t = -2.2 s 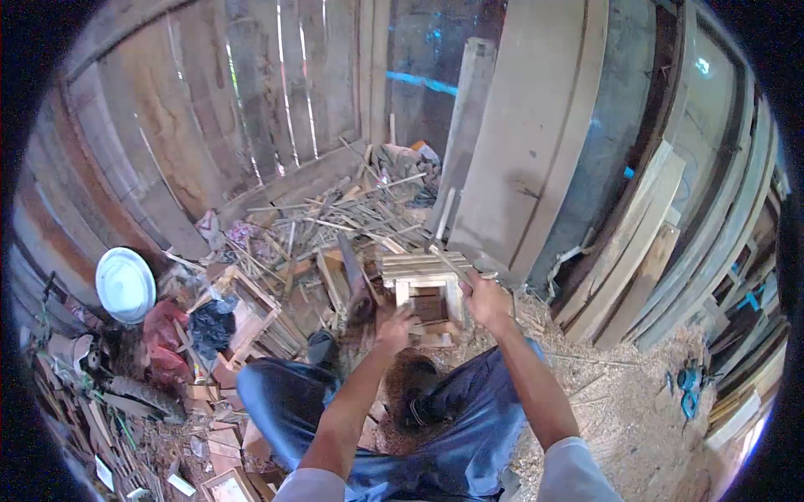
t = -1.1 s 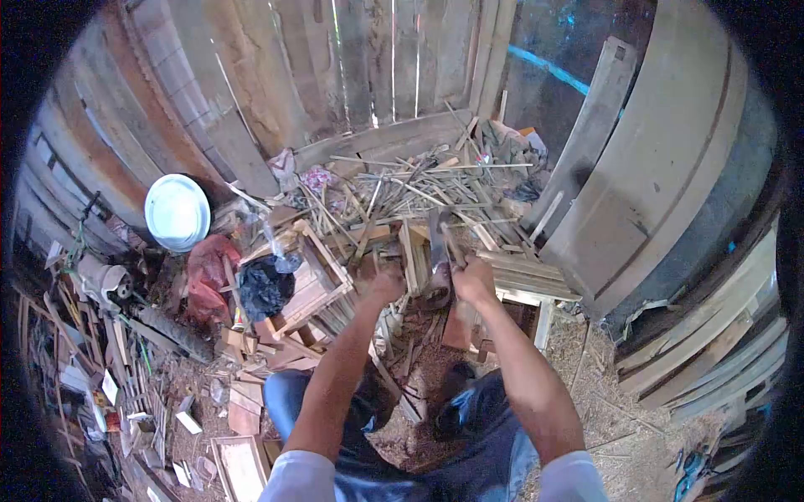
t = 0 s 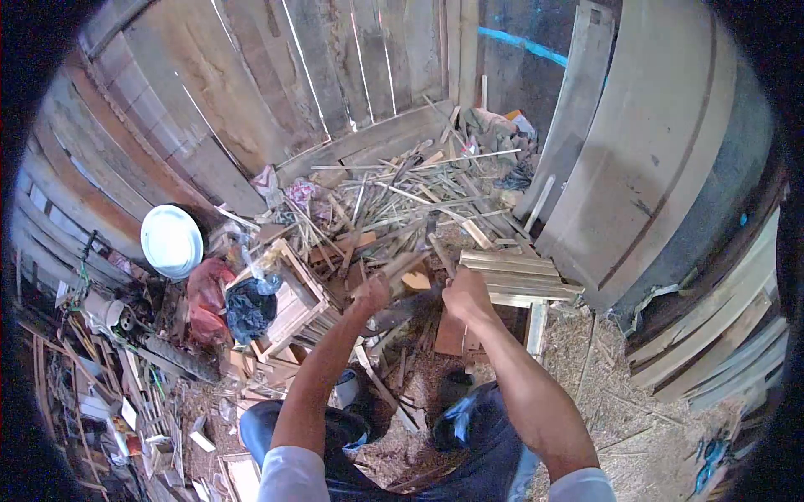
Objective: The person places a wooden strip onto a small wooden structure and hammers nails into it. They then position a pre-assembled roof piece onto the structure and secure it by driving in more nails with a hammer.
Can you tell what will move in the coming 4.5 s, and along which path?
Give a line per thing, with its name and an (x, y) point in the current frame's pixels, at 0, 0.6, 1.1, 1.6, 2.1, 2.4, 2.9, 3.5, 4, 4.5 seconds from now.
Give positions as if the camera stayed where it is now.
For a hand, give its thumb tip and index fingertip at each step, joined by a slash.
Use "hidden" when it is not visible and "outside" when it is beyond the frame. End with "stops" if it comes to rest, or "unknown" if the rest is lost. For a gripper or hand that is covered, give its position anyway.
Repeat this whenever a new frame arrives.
wooden-handled hammer: (443, 256) (437, 284) (442, 310) (442, 310) (442, 310) (442, 310) (440, 233) (398, 263) (401, 267) (389, 283)
slatted wooden roof piece: (397, 269) (393, 299) (393, 296) (390, 298) (399, 292) (394, 288) (388, 304) stops
thin wooden strip: hidden hidden hidden hidden (396, 316) (387, 323) (358, 279) (318, 315) (329, 311) (319, 294)
left hand: (388, 286)/(388, 266) (391, 326)/(392, 320) (377, 334)/(383, 325) (372, 331)/(370, 327) (382, 312)/(386, 308) (387, 303)/(391, 303) (350, 298)/(356, 292) (303, 331)/(305, 318) (316, 326)/(323, 316) (308, 306)/(314, 303)
right hand: (449, 282)/(456, 280) (416, 302)/(430, 311) (390, 318)/(405, 316) (404, 263)/(400, 267) (386, 317)/(399, 311) (392, 327)/(395, 318) (389, 266)/(399, 265) (354, 287)/(365, 278) (363, 294)/(380, 282) (382, 300)/(397, 297)

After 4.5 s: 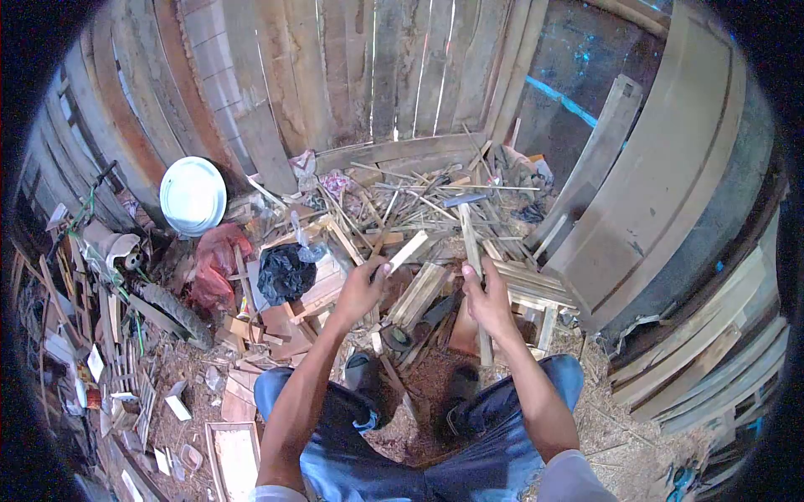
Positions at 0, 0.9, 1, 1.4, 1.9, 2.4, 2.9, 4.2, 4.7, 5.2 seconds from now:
wooden-handled hammer: (472, 254) (487, 342) stops
hand saw: (427, 321) (427, 321) (427, 321) (429, 318) (442, 318) (459, 284) (407, 302) (379, 303) (394, 326) (389, 325)
thin wooden strip: (398, 257) (387, 278) (380, 273) (365, 281) (336, 309) (345, 289) (352, 284) (359, 280) stops
left hand: (388, 265)/(388, 266) (380, 287)/(376, 278) (374, 284)/(370, 272) (357, 294)/(357, 275) (338, 310)/(336, 304) (345, 288)/(338, 284) (344, 266)/(328, 257) (342, 260)/(325, 248) stops
right hand: (466, 265)/(470, 269) (423, 353)/(440, 345) (415, 358)/(430, 346) (395, 335)/(387, 334) (422, 325)/(427, 334) (456, 301)/(455, 304) (420, 322)/(420, 335) (386, 327)/(400, 344) (399, 348)/(406, 358) (393, 354)/(404, 364)

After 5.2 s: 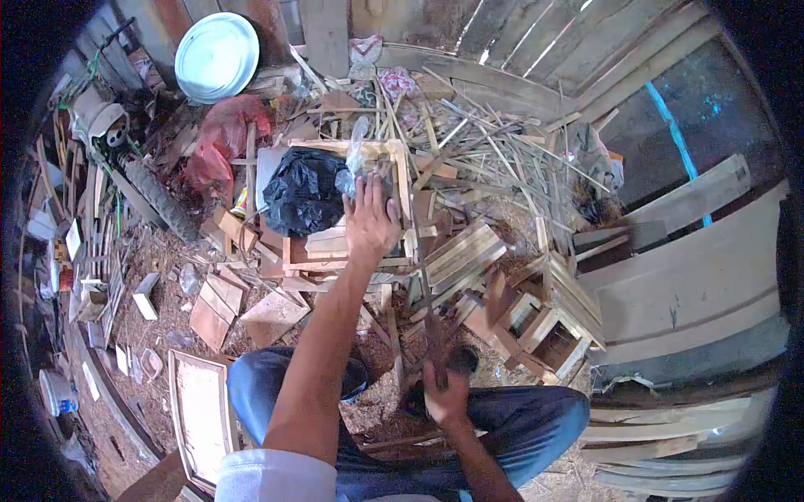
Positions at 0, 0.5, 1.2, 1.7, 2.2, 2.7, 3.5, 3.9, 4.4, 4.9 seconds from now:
hand saw: (428, 309) (436, 326) (419, 256) (427, 261) (434, 284) (443, 331) (432, 298) (425, 270) (434, 305) (437, 325)
right hand: (426, 354)/(430, 362) (435, 363)/(434, 372) (423, 310)/(428, 317) (435, 317)/(440, 333) (436, 335)/(442, 344) (440, 355)/(444, 367) (434, 344)/(435, 351) (428, 323)/(432, 334) (432, 352)/(433, 366) (427, 355)/(426, 367)

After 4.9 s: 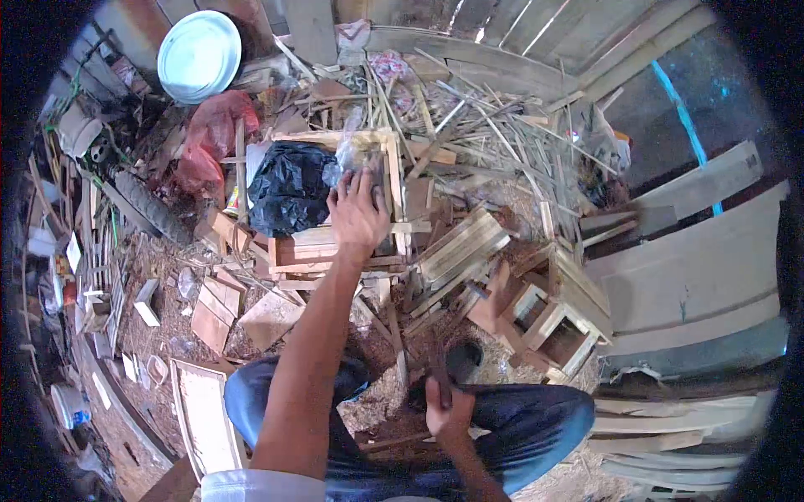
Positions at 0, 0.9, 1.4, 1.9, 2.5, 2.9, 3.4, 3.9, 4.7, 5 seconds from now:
hand saw: (435, 329) (426, 306) (438, 298) (437, 299) (440, 290) (435, 312) (451, 295) (411, 309) (396, 264) (395, 265)
thin wooden strip: (397, 227) (394, 218) (391, 207) (367, 213) (367, 213) (354, 235) (375, 207) (367, 231) (375, 223) (375, 215)
open wooden crate: (332, 205) (331, 206) (333, 198) (338, 195) (337, 194) (317, 202) stops
left hand: (375, 188)/(364, 166) (372, 184)/(361, 162) (372, 179)/(358, 157) (382, 252)/(380, 225) (381, 251)/(371, 228) (344, 274)/(339, 250) (372, 229)/(359, 207) (359, 204)/(346, 193) (354, 181)/(340, 165) (354, 176)/(341, 165)
right hand: (425, 362)/(425, 372) (420, 346)/(421, 355) (438, 349)/(442, 361) (441, 345)/(441, 359) (446, 341)/(443, 361) (445, 368)/(441, 385) (459, 359)/(452, 371) (425, 370)/(426, 385) (394, 322)/(398, 335) (389, 321)/(397, 335)

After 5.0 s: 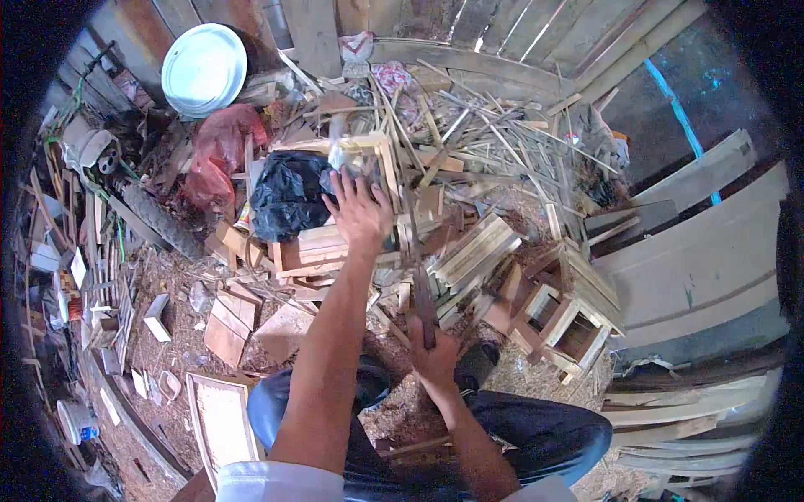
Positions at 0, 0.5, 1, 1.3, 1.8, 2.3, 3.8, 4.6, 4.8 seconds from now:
hand saw: (418, 269) (434, 273) (437, 259) (432, 255) (424, 209) (423, 211) (444, 235) (442, 233) (449, 244)
thin wooden strip: (398, 221) (404, 206) (403, 204) (403, 204) (405, 197) (405, 195) (412, 197) (415, 196) (409, 199)
left hand: (374, 185)/(360, 174) (375, 176)/(357, 166) (374, 172)/(355, 163) (374, 174)/(356, 162) (374, 173)/(355, 159) (374, 173)/(354, 155) (406, 209)/(403, 193) (384, 173)/(366, 151) (376, 173)/(356, 153)
right hand: (417, 323)/(423, 337) (436, 320)/(439, 336) (442, 293)/(444, 316) (431, 288)/(434, 311) (430, 255)/(440, 288) (431, 261)/(433, 287) (460, 281)/(462, 301) (461, 281)/(468, 309) (468, 292)/(473, 313)

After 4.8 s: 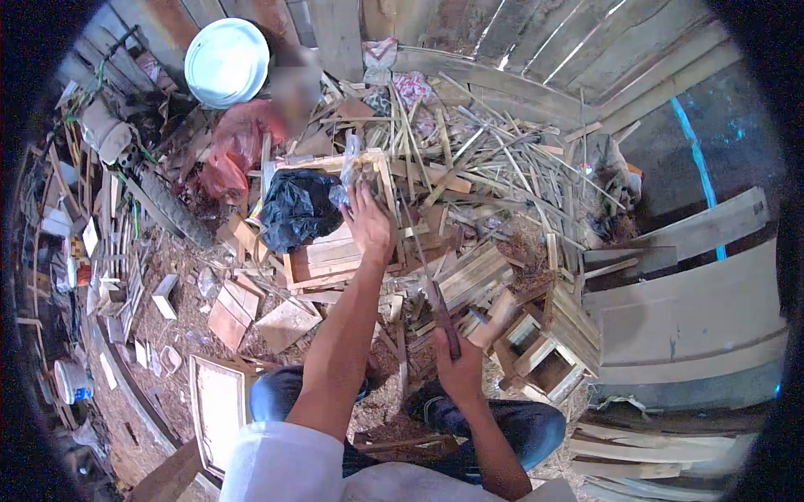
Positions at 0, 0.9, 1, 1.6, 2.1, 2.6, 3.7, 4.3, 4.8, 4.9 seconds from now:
hand saw: (431, 284) (414, 255) (412, 248) (414, 246) (423, 284) (415, 258) (428, 239) (413, 221) (425, 245) (431, 258)
right hand: (440, 330)/(444, 346) (423, 302)/(429, 322) (414, 300)/(422, 320) (422, 290)/(426, 313) (424, 323)/(428, 339) (413, 292)/(414, 312) (437, 272)/(439, 297) (423, 267)/(427, 276) (428, 283)/(433, 279) (432, 293)/(439, 285)

